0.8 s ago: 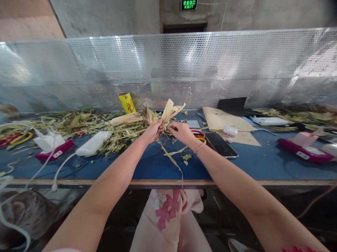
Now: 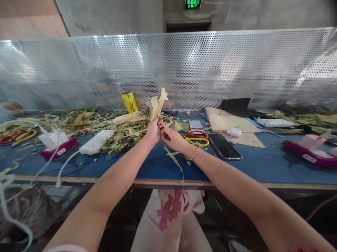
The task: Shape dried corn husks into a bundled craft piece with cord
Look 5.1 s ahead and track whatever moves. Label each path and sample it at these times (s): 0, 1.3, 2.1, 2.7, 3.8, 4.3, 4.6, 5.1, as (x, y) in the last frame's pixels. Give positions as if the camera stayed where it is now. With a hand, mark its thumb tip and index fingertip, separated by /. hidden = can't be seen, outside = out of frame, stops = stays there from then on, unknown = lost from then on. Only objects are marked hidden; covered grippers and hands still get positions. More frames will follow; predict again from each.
pale corn husk bundle: (157, 110) (130, 106) (152, 106) (170, 113) (175, 115) (177, 115) (178, 114) (180, 113)
thin tan cord: (163, 142) (156, 143) (161, 144) (166, 148) (171, 144) stops
narrow greenish husk strip: (173, 157) (173, 157) (179, 126) hidden hidden hidden hidden hidden
left hand: (157, 116)/(161, 119) (131, 113)/(134, 116) (150, 113)/(153, 116) (160, 114)/(171, 122) (170, 122)/(168, 123) (173, 121)/(170, 123) stops
right hand: (163, 139)/(163, 138) (178, 126)/(174, 130) (175, 126)/(174, 123) (172, 129)/(167, 131) (176, 127)/(174, 128) (177, 124)/(170, 121) (175, 123)/(171, 125) (175, 125)/(173, 125)

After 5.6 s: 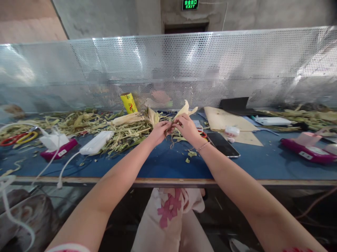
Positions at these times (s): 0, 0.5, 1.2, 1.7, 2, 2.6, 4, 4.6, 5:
pale corn husk bundle: (181, 113) (179, 117) (180, 117) (180, 118) (180, 118) (174, 123) (177, 116) (179, 111) (180, 114)
thin tan cord: (172, 143) (172, 144) (169, 143) (169, 143) (169, 143) (167, 148) (170, 145) (174, 147) (176, 147)

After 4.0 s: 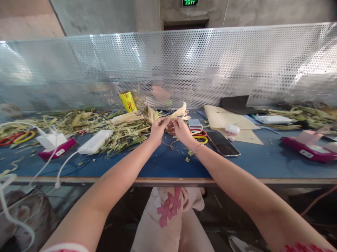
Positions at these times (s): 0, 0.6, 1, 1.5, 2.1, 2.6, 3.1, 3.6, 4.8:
thin tan cord: (170, 144) (174, 145) (175, 146) stops

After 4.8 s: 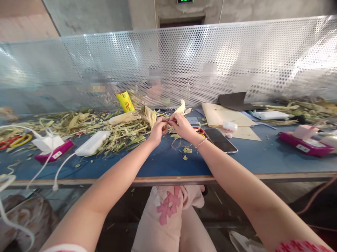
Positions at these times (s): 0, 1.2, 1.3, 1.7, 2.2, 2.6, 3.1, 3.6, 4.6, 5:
pale corn husk bundle: (180, 111) (181, 113) (182, 113) (183, 113) (174, 115) (174, 113) (174, 111) (172, 112) (173, 112) (174, 115)
left hand: (167, 122)/(167, 122) (170, 124)/(171, 125) (171, 125)/(171, 126) (171, 124)/(170, 124) (167, 121)/(165, 120) (166, 121)/(166, 118) (165, 115)/(164, 120) (162, 119)/(162, 122) (162, 117)/(159, 119) (160, 118)/(157, 120)
right hand: (170, 122)/(171, 123) (173, 122)/(171, 121) (174, 121)/(171, 120) (174, 117)/(172, 119) (177, 116)/(176, 117) (169, 122)/(169, 125) (169, 120)/(168, 124) (168, 124)/(166, 128) (166, 125)/(165, 126) (165, 126)/(162, 128)

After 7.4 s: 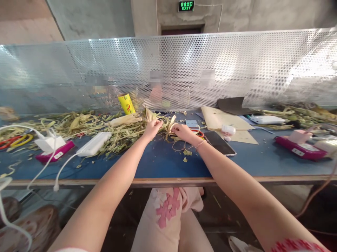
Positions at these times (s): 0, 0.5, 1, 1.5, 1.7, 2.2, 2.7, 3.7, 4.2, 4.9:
thin tan cord: (177, 146) (177, 146) (177, 146) (176, 145) (176, 145) (176, 144) (176, 143) (176, 137) stops
left hand: (163, 125)/(162, 126) (168, 128)/(167, 129) (170, 128)/(168, 128) (171, 128)/(168, 128) (171, 128)/(170, 129) (175, 129)/(173, 131) (174, 130)/(173, 132) (172, 127)/(171, 129) stops
right hand: (173, 130)/(171, 133) (175, 128)/(173, 132) (174, 129)/(171, 133) (172, 128)/(171, 128) (172, 128)/(170, 128) (173, 127)/(170, 125) (172, 127)/(170, 128) (171, 126)/(174, 130) (173, 129)/(172, 133) (174, 127)/(176, 130)

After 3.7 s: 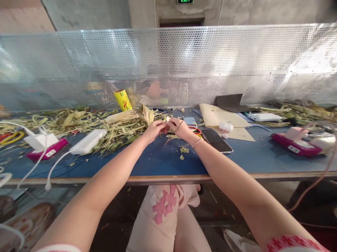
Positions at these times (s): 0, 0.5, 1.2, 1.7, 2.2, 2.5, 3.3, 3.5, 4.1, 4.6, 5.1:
thin tan cord: (173, 134) (173, 136) (172, 135) (165, 140) (168, 139) (168, 137) (171, 137) stops

